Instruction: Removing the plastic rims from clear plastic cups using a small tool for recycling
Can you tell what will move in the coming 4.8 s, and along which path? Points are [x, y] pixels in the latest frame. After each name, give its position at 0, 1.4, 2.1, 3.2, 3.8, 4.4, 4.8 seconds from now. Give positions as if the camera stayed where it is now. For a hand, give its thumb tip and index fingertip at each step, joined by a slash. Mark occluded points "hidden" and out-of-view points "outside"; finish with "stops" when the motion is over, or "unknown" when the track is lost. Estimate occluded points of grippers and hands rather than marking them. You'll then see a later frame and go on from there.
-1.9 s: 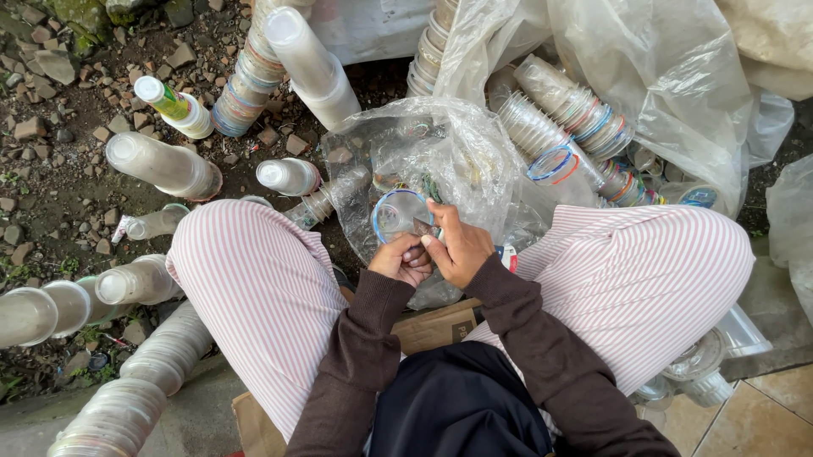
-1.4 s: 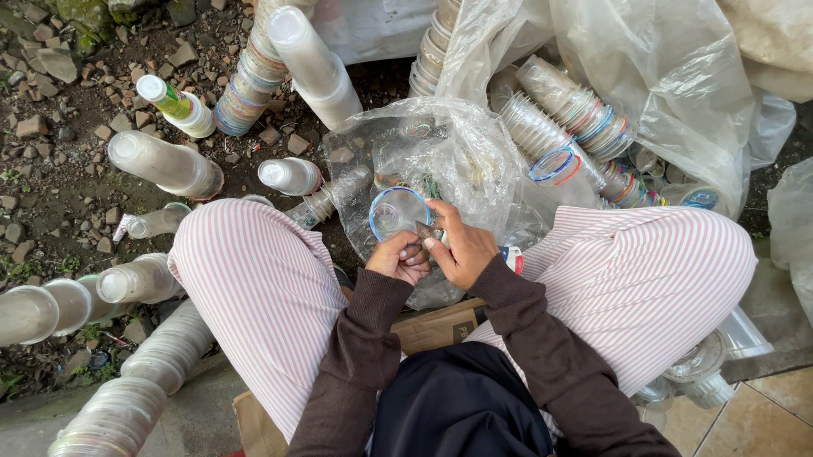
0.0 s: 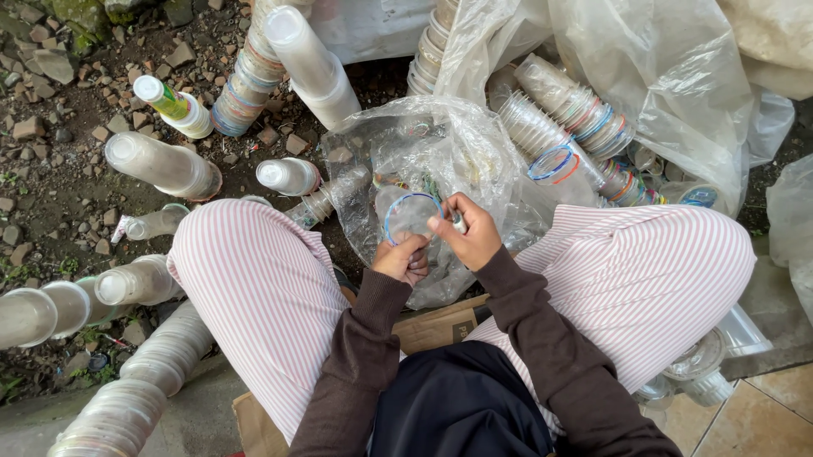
clear plastic cup with blue rim: [409, 216] [425, 199] [419, 209] [410, 213] [406, 220] [410, 216] [409, 214]
small knife with red, white and blue handle: [462, 226] [460, 262] [460, 234] [469, 240] stops
left hand: [429, 238]/[411, 249] [420, 227]/[411, 229] [401, 222]/[393, 204] [424, 234]/[420, 203] [431, 239]/[428, 208] stops
right hand: [432, 220]/[442, 218] [435, 219]/[443, 230] [444, 214]/[451, 195] [430, 234]/[431, 184] [433, 226]/[431, 201] [436, 225]/[437, 205] [434, 228]/[438, 208]

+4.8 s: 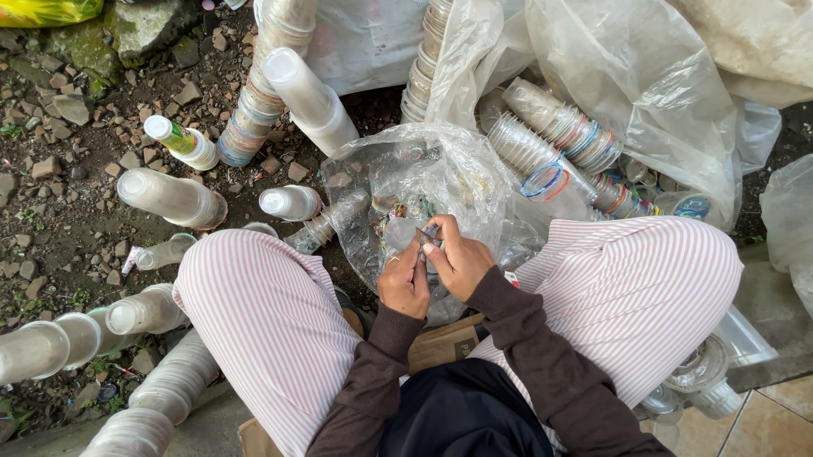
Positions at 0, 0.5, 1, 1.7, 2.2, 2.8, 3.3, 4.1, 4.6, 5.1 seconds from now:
small knife with red, white and blue handle: [461, 255] [462, 256] [468, 265] [457, 260] [459, 259] [467, 251] [461, 248] [454, 274] stops
left hand: [422, 256]/[423, 234] [421, 253]/[424, 234] [409, 246]/[411, 224] [414, 246]/[414, 229] [408, 249]/[413, 233] [407, 245]/[403, 224] [410, 241]/[387, 222] [397, 255]/[369, 219] [406, 249]/[380, 219] [413, 250]/[395, 221]
right hand: [430, 248]/[432, 228] [430, 243]/[435, 230] [429, 248]/[429, 215] [428, 248]/[426, 206] [429, 246]/[427, 214] [424, 244]/[444, 222] [436, 237]/[434, 232] [410, 270]/[414, 226] [413, 262]/[415, 213] [413, 262]/[415, 217]

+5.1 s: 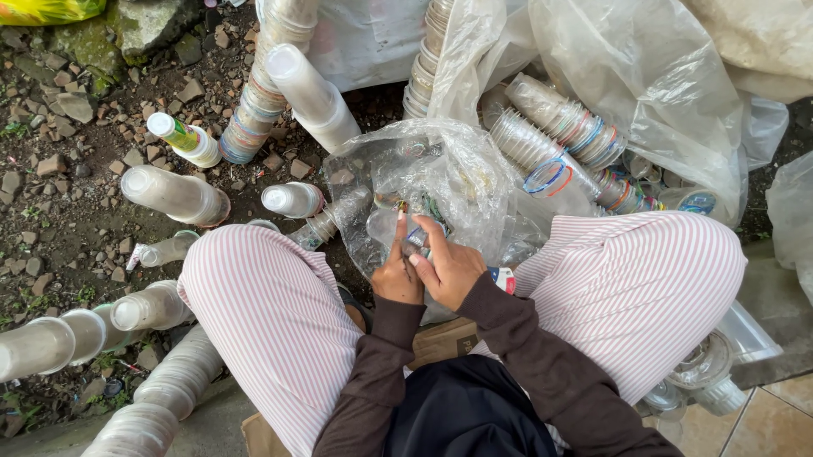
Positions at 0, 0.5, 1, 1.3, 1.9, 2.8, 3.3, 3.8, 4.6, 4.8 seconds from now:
clear plastic cup with blue rim: [396, 232] [393, 230] [397, 232] [396, 231] [399, 234] [400, 231] [409, 236] [413, 234] [412, 240] [406, 239]
small knife with red, white and blue handle: [459, 265] [455, 267] [456, 266] [457, 267] [447, 261] [459, 266] [456, 250] [465, 246] stops
left hand: [416, 247]/[397, 219] [412, 248]/[404, 216] [412, 248]/[408, 221] [407, 250]/[408, 222] [409, 249]/[409, 224] [410, 249]/[408, 221] [406, 252]/[410, 221] [420, 243]/[417, 212] [413, 243]/[429, 259] [422, 247]/[426, 252]
right hand: [416, 259]/[418, 214] [416, 261]/[419, 216] [415, 256]/[417, 213] [414, 259]/[415, 219] [422, 242]/[407, 217] [417, 255]/[416, 220] [439, 226]/[421, 203] [449, 237]/[449, 226] [448, 231]/[444, 223] [443, 233]/[434, 217]

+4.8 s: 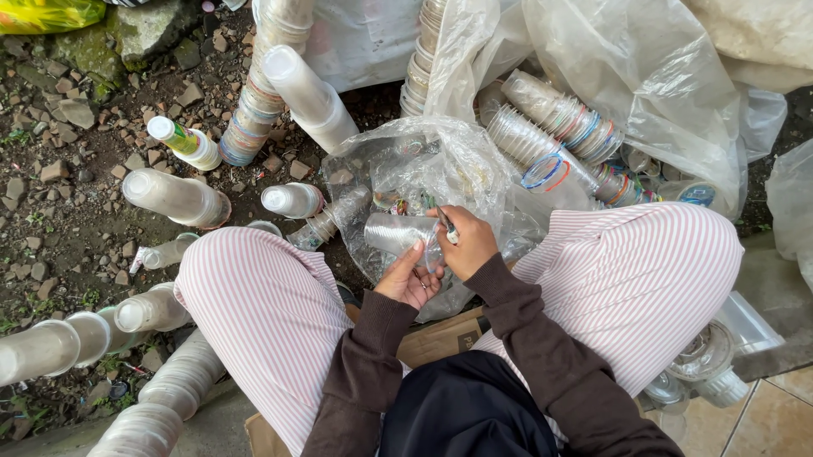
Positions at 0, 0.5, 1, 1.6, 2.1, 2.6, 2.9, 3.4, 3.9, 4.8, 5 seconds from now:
clear plastic cup with blue rim: [403, 236] [386, 235] [382, 238] [373, 237] [376, 236] [377, 243] [380, 245] [384, 245] [380, 242] [387, 239] [389, 241]
small knife with red, white and blue handle: [461, 244] [455, 261] stops
left hand: [418, 244]/[423, 250] [396, 229]/[415, 245] [407, 245]/[421, 248] [406, 247]/[412, 243] [408, 249]/[412, 241] [416, 253]/[411, 231] [420, 253]/[412, 226] [422, 254]/[417, 236] [415, 249]/[413, 250] [399, 235]/[430, 247] [406, 245]/[426, 249]
right hand: [439, 230]/[429, 214] [416, 264]/[418, 213] [420, 266]/[413, 214] [420, 263]/[417, 209] [423, 257]/[423, 209] [422, 255]/[424, 210] [418, 257]/[425, 220] [418, 254]/[429, 232] [416, 252]/[424, 232] [421, 259]/[418, 207] [422, 256]/[420, 210]

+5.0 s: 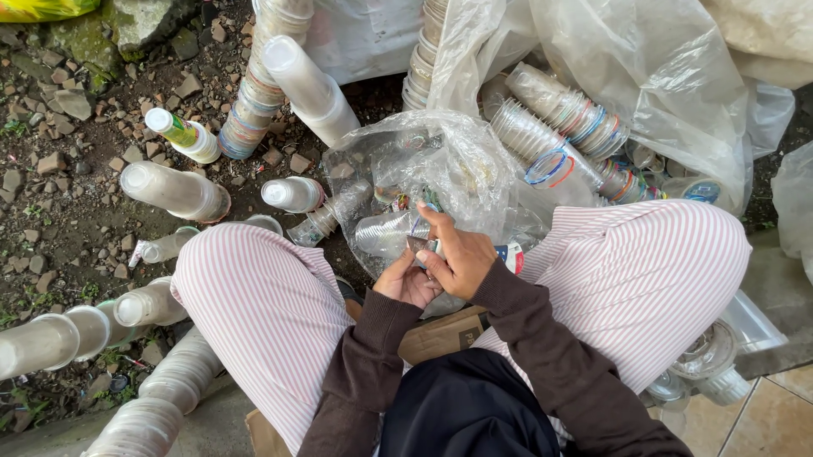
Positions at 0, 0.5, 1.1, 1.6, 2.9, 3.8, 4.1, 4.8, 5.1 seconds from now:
clear plastic cup with blue rim: [391, 236] [402, 233] [412, 233] [412, 236] [385, 222] [385, 230] [386, 226] [380, 228] [378, 232]
small knife with red, white and blue handle: [462, 253] [480, 219] [472, 236] [469, 240] [459, 248] [455, 258] stops
left hand: [408, 241]/[428, 244] [402, 235]/[433, 240] [407, 237]/[375, 215] [393, 225]/[386, 206] [402, 239]/[404, 255] [409, 241]/[407, 255] [407, 248]/[399, 260] [403, 240]/[391, 261] [406, 236]/[395, 224]
right hand: [425, 252]/[424, 206] [456, 200]/[459, 186] [443, 227]/[446, 229] [440, 232]/[444, 234] [432, 240]/[434, 214] [418, 257]/[420, 240] [424, 260]/[422, 215] [428, 256]/[419, 210] [426, 259]/[415, 211]

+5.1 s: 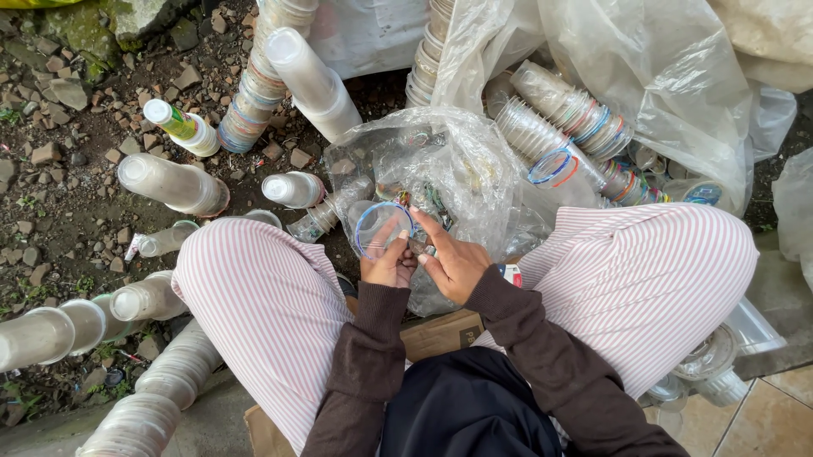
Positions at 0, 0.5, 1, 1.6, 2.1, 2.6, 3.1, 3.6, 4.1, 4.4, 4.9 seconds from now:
clear plastic cup with blue rim: [379, 228] [382, 233] [386, 233] [393, 235] [390, 234] [392, 233] [390, 231] [389, 232] [388, 231] [397, 234] [395, 234]
left hand: [407, 233]/[396, 221] [410, 242]/[401, 224] [412, 247]/[406, 227] [421, 253]/[417, 232] [414, 257]/[414, 233] [420, 254]/[415, 235] [414, 255]/[409, 235] [415, 255]/[405, 234] [411, 249]/[399, 235] [422, 257]/[417, 240] [421, 259]/[411, 248]
right hand: [427, 257]/[417, 208] [425, 258]/[418, 218] [427, 258]/[421, 219] [424, 258]/[430, 240] [430, 262]/[425, 229] [428, 261]/[429, 240] [431, 261]/[430, 242] [423, 259]/[426, 247] [431, 258]/[423, 210] [430, 258]/[427, 230] [427, 262]/[430, 243]

